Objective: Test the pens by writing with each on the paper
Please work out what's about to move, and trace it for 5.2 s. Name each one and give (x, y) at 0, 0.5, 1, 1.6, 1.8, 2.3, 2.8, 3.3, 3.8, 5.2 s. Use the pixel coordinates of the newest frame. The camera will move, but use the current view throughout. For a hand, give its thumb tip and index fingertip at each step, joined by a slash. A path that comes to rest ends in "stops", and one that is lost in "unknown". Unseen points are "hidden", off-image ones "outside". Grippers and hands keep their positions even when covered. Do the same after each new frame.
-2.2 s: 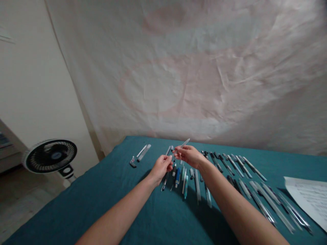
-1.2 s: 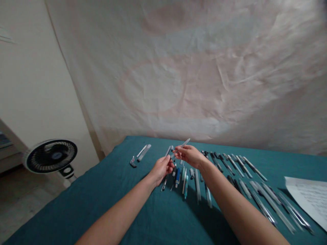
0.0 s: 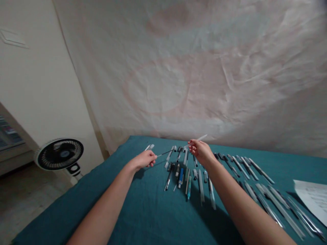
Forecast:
clear pen barrel: (196, 142) (182, 148) (176, 153) (180, 154) (176, 156) (173, 158) (173, 158) (172, 159) (167, 165) (158, 173)
clear pen refill: (164, 154) (167, 161) (164, 168) (158, 174) (158, 174) (161, 170) (159, 173) (157, 175) stops
left hand: (159, 157)/(156, 158) (168, 165)/(165, 170) (169, 160)/(170, 162) (160, 169)/(160, 171) (161, 170)/(159, 173) (163, 162)/(164, 166) (162, 169)/(164, 167) (161, 167)/(162, 164) (165, 168)/(164, 162) (152, 158)/(151, 155)
right hand: (191, 142)/(191, 142) (175, 149)/(175, 150) (169, 154)/(171, 158) (174, 157)/(176, 153) (171, 159)/(174, 155) (170, 159)/(173, 156) (171, 159)/(173, 156) (170, 159)/(172, 158) stops

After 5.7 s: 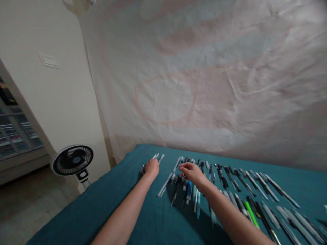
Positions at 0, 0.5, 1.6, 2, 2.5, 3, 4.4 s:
clear pen cap: (168, 164) (183, 172) (179, 169) (180, 169) (177, 166) (164, 171) (166, 176)
right hand: (180, 168)/(180, 168) (186, 160)/(185, 164) (179, 163)/(181, 173) (180, 163)/(180, 172) (182, 161)/(179, 165) (180, 163)/(178, 167) (179, 168)/(178, 169)

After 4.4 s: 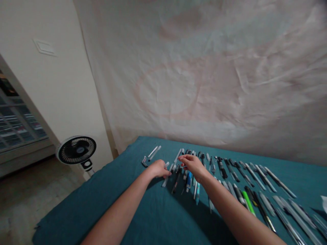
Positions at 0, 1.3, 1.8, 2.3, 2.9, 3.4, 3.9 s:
clear pen barrel: (168, 176) (185, 153) stops
left hand: (170, 173)/(166, 176) (178, 162)/(177, 160) (179, 158)/(177, 163) (179, 158)/(176, 158) stops
right hand: (180, 158)/(178, 159) (194, 145)/(195, 148) (190, 149)/(191, 151) stops

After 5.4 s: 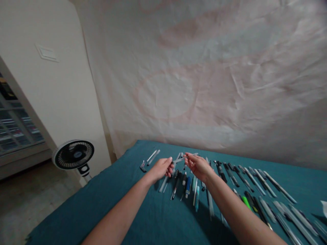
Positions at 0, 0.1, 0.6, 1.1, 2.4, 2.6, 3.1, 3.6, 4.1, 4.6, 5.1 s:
clear pen barrel: (185, 158) (186, 158) (186, 158) (187, 158) (187, 158) (186, 159) (184, 160) (185, 160) (186, 160) (186, 162) (178, 170)
right hand: (187, 156)/(187, 154) (188, 155)/(187, 154) (188, 155)/(188, 154) (189, 155)/(189, 154) (189, 155)/(189, 154) (188, 155)/(189, 155) (183, 155)/(182, 157) (186, 153)/(184, 156) (188, 152)/(186, 156) (187, 153)/(187, 158) (178, 161)/(180, 166)

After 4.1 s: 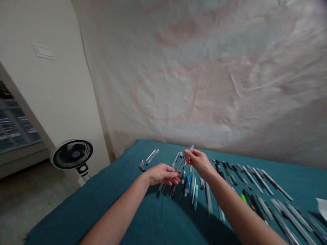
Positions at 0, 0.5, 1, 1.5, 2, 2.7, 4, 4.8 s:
clear pen barrel: (185, 159) (185, 160) (177, 169) (161, 165) (156, 174) (158, 175) (161, 172) (161, 172)
handwritten paper sheet: (322, 208) (322, 208) (322, 208) (322, 208) (322, 208) (322, 208) (322, 208) outside
left hand: (178, 175)/(180, 177) (171, 168)/(171, 171) (179, 170)/(180, 175) (164, 168)/(162, 171) (159, 173)/(157, 174) (165, 168)/(161, 172) outside outside
right hand: (187, 150)/(185, 154) (186, 152)/(186, 156) (177, 159)/(179, 165) (176, 159)/(176, 160) (176, 161)/(177, 161) (178, 157)/(177, 157) (318, 197)/(308, 188) outside

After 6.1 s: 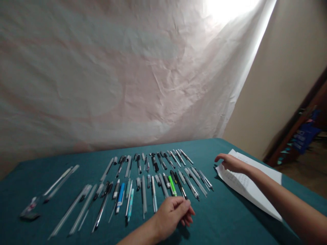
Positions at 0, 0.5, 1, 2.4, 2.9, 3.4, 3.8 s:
white pen barrel: (186, 157) (186, 157) (186, 156) (164, 183) (163, 184) (165, 182) (166, 183)
thin black ink refill: hidden hidden hidden hidden (188, 157) (173, 145) (174, 143)
left hand: (190, 200)/(194, 217) (177, 185)/(181, 191) (170, 187)/(170, 183) (162, 175)/(165, 178) (164, 178)/(166, 178) (165, 181)/(168, 178) (166, 182)/(168, 178)
right hand: (223, 164)/(216, 163) (225, 164)/(221, 166) (188, 157)/(188, 153) (184, 157)/(185, 159) (189, 158)/(192, 162) (172, 151)/(171, 152) (171, 151)/(171, 152)

